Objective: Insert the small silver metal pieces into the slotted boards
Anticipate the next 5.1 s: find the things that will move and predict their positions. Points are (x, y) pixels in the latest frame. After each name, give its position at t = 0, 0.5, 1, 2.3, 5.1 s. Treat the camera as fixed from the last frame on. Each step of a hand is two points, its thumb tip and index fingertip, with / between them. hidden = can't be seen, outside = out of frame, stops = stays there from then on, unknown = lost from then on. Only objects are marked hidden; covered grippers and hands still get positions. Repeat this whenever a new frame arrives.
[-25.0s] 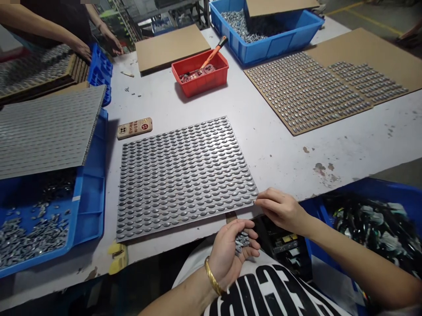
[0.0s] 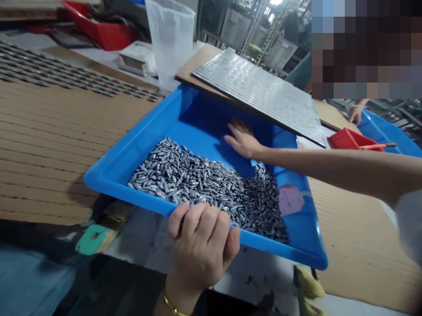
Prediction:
blue plastic bin of metal pieces: (211, 176) (215, 179) (215, 171) (234, 177) (224, 155)
left hand: (234, 228)/(229, 223) (236, 231)/(229, 223) (230, 226)/(229, 222) (224, 225)/(225, 225) unknown

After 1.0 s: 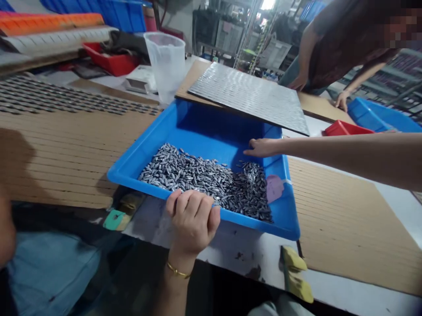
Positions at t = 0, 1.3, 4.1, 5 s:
blue plastic bin of metal pieces: (208, 167) (224, 172) (212, 153) (212, 153)
handful of silver metal pieces: hidden (202, 184) hidden (372, 227)
right hand: (242, 151)/(251, 145) (204, 207)/(192, 191) (286, 171)/(275, 178) (393, 212)/(373, 214)

